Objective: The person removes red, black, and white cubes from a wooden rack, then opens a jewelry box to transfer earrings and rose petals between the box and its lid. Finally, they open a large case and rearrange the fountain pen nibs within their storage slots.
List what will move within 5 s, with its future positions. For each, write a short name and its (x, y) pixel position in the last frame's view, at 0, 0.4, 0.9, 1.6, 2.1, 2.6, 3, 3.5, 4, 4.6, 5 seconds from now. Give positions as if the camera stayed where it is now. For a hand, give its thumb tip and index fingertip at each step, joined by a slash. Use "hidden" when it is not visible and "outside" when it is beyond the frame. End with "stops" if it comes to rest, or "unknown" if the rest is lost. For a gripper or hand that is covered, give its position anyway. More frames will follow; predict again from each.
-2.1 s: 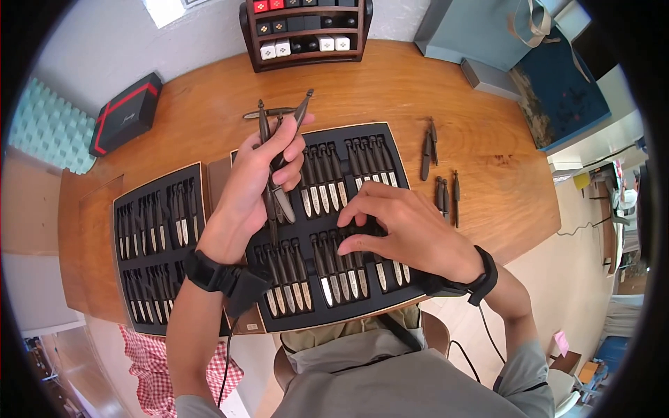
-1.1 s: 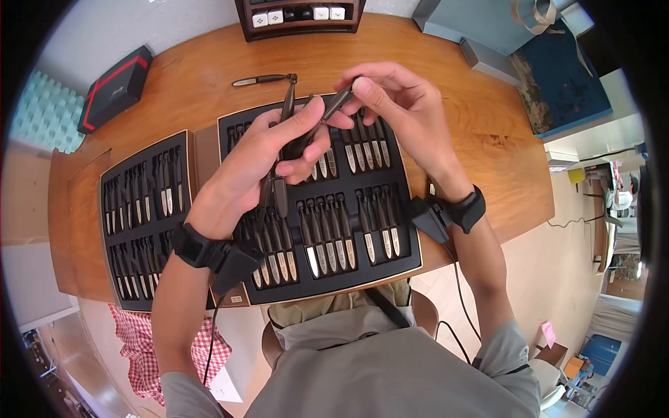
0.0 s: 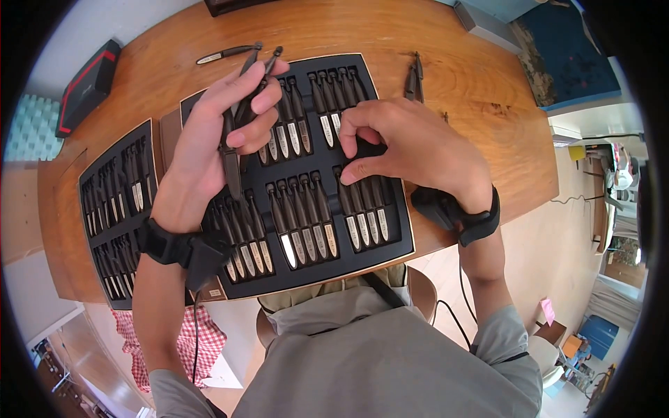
bunch of dark pen nib holders: (234, 127) (255, 132) (245, 133) (245, 134) (242, 134) (219, 125) (198, 116) (223, 126) (228, 140) (206, 122) (195, 119)
dark nib holder with silver label: hidden (286, 107) (385, 88) (387, 199) stops
dark nib holder with silver label: (227, 53) (227, 53) (227, 53) (227, 53) (227, 53) (227, 53) (232, 51) (243, 88) (221, 118) (196, 97) (184, 94)
left hand: (251, 59)/(282, 71) (280, 74)/(312, 102) (266, 71)/(301, 90) (274, 69)/(305, 82) (264, 67)/(304, 82) (216, 55)/(255, 48) (174, 57)/(189, 59) (196, 37)/(255, 63) (231, 39)/(274, 60) (217, 34)/(240, 41) (208, 31)/(230, 33)
right hand: (349, 175)/(360, 150) (330, 93)/(322, 66) (407, 41)/(389, 31) (378, 169)/(372, 151) (383, 168)/(399, 150) (328, 75)/(326, 60) (248, 49)/(249, 36) (248, 27)/(241, 34) (410, 123)/(436, 78) (390, 165)/(391, 141) (399, 164)/(399, 140)

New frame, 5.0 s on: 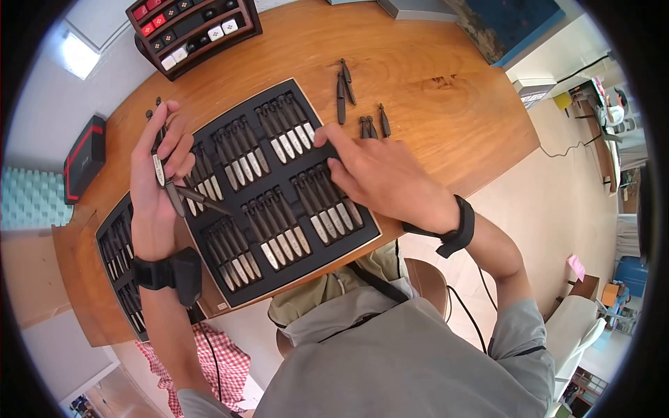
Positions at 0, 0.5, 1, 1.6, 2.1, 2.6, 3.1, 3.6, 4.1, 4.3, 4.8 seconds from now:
large open pen display case: (178, 225) (245, 203) (304, 170) (271, 172) stops
bunch of dark pen nib holders: (169, 172) (160, 177) (167, 182) (161, 188) (165, 183) (182, 179) (183, 184) (184, 188) (187, 191) (188, 197) (177, 190)
dark nib holder with silver label: (158, 157) (148, 157) (156, 162) (154, 173) (160, 165) (186, 167) (188, 175) (185, 177) (190, 180) (192, 187) (176, 176)
dark nib holder with silver label: (205, 201) (198, 200) (194, 204) (160, 205) (215, 128) (215, 148) (233, 151) stops
dark nib holder with silver label: hidden hidden hidden hidden hidden (176, 139) (180, 139) (181, 142) (190, 142) (191, 141) (206, 124)
left hand: (161, 108)/(176, 105) (151, 115)/(164, 109) (155, 123)/(168, 122) (135, 133)/(150, 130) (134, 136)/(162, 129) (185, 138)/(203, 127) (186, 137)/(209, 128) (184, 144)/(209, 130) (193, 139)/(211, 133) (195, 141)/(217, 140) (159, 144)/(184, 130)
right hand: (334, 164)/(327, 144) (410, 126)/(409, 108) (444, 104)/(448, 83) (199, 205)/(195, 184) (243, 131)/(226, 99) (232, 145)/(220, 121) (239, 145)/(234, 121) (235, 150)/(225, 120) (210, 138)/(204, 124) (204, 134)/(201, 125) (213, 99)/(209, 83)

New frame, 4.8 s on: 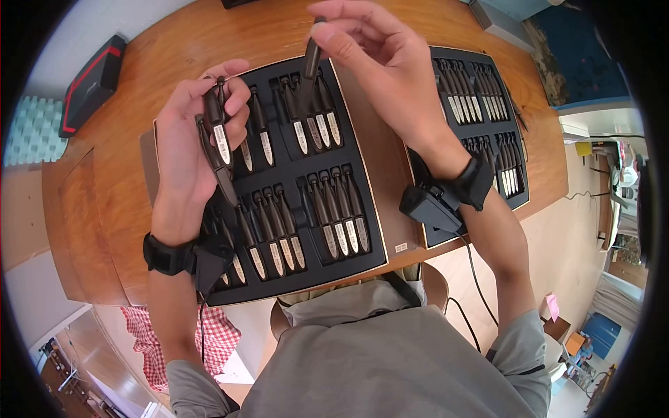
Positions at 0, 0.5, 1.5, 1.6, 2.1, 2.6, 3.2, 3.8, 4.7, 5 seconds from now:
bunch of dark pen nib holders: (216, 141) (213, 140) (210, 140) (210, 141) (229, 156) (223, 150) (216, 155) (216, 152) (198, 126) hidden
dark nib holder with silver label: (217, 121) (205, 115) (203, 124) (203, 124) (228, 149) (247, 93) (311, 218) stops
dark nib holder with silver label: (311, 63) (279, 120) (288, 124) stops
dark nib holder with silver label: hidden hidden hidden hidden hidden (230, 183) (226, 177) (225, 176) (220, 165) (247, 115)
dark nib holder with silver label: hidden hidden hidden hidden hidden (226, 113) (213, 113) (214, 111) (193, 111) (192, 106)
left hand: (207, 72)/(247, 64) (199, 66)/(210, 70) (203, 73)/(228, 59) (197, 72)/(230, 57) (209, 59)/(250, 57) (181, 58)/(240, 52) (178, 62)/(240, 53) (180, 63)/(243, 55) (153, 80)/(192, 88) (161, 74)/(181, 58)
right hand: (317, 34)/(308, 15) (263, 91)/(272, 79) (274, 98)/(280, 75) (274, 93)/(277, 71) (228, 125)/(235, 88) (260, 50)/(256, 42) (300, 194)/(296, 180) (303, 190)/(302, 174) (242, 183)/(252, 158) (256, 143)/(236, 72)

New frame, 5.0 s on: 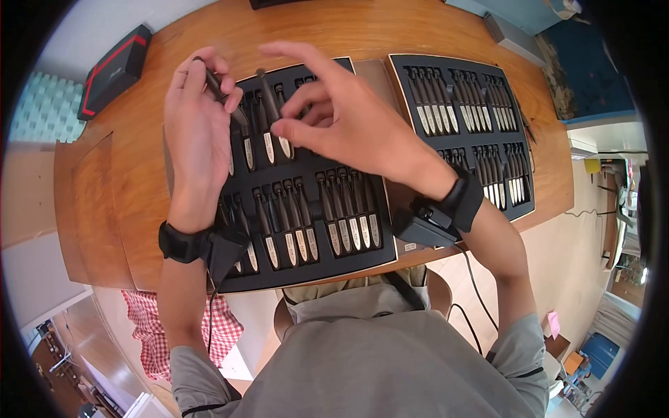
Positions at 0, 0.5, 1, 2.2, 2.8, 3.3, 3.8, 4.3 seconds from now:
dark nib holder with silver label: (272, 110) (284, 93) (275, 128) stops
dark nib holder with silver label: (222, 96) (238, 104) (253, 131) (262, 132) stops
bunch of dark pen nib holders: (529, 131) (529, 131) (529, 131) hidden (524, 126) (517, 92) (517, 84) (541, 112)
left hand: (194, 62)/(214, 51) (235, 63)/(238, 57) (251, 93)/(253, 81) (246, 87)/(232, 96) (241, 84)/(232, 97) (244, 84)/(235, 98) stops
right hand: (282, 134)/(267, 67) (282, 106)/(279, 50) (270, 117)/(261, 84) (494, 91)/(489, 64) (523, 141)/(529, 112) (520, 104)/(521, 81) (524, 101)/(525, 89) (549, 120)/(549, 120)

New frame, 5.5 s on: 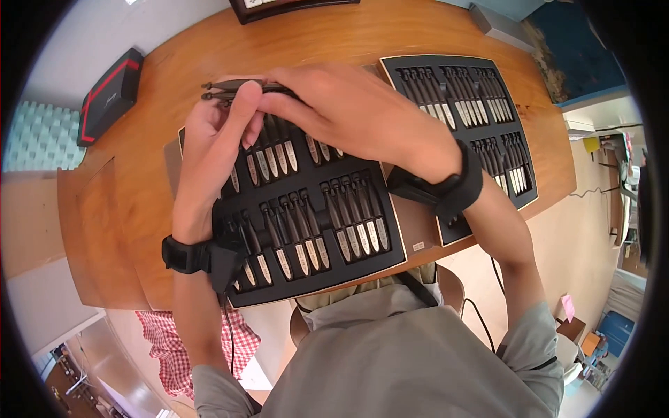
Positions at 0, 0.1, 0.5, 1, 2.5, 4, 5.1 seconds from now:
bunch of dark pen nib holders: (246, 90) (251, 89) (269, 98) (279, 111) (313, 94) (279, 192) (314, 149)
left hand: (252, 83)/(263, 89) (252, 84)/(261, 93) (252, 87)/(259, 94) (254, 90)/(268, 102) (203, 135)/(208, 122) (289, 255)/(263, 215) (289, 243)/(275, 216)
right hand: (266, 99)/(262, 104) (271, 109)/(275, 99) (293, 96)/(296, 97) (285, 124)/(287, 105) (290, 128)/(282, 91) (278, 209)/(279, 193) (271, 106)/(271, 150)

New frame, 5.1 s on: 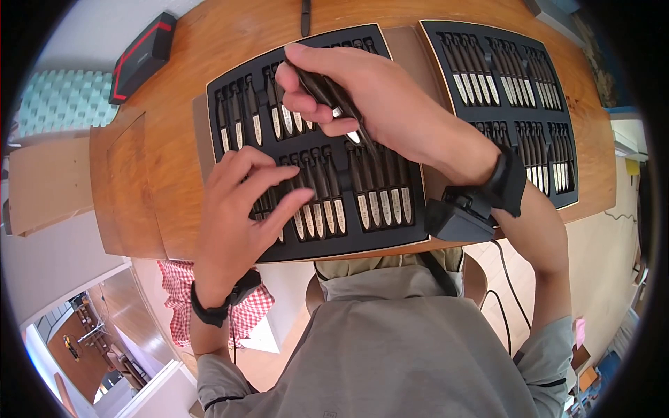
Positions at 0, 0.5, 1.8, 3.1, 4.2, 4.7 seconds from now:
bunch of dark pen nib holders: (332, 99) (325, 95) (288, 117) (283, 114) (285, 89) hidden
dark nib holder with silver label: hidden hidden (242, 191) (241, 212) stops
dark nib holder with silver label: hidden hidden hidden (284, 124) (225, 121) (231, 122)
left hand: (305, 201)/(292, 172) (350, 147)/(334, 140) (244, 208)/(233, 160) (247, 218)/(239, 180) (218, 102)/(216, 74) (231, 109)/(226, 78)
right hand: (286, 52)/(285, 98) (299, 36)/(281, 72) (256, 96)/(263, 67) (267, 80)/(269, 66) (276, 82)/(277, 67) (283, 16)/outside

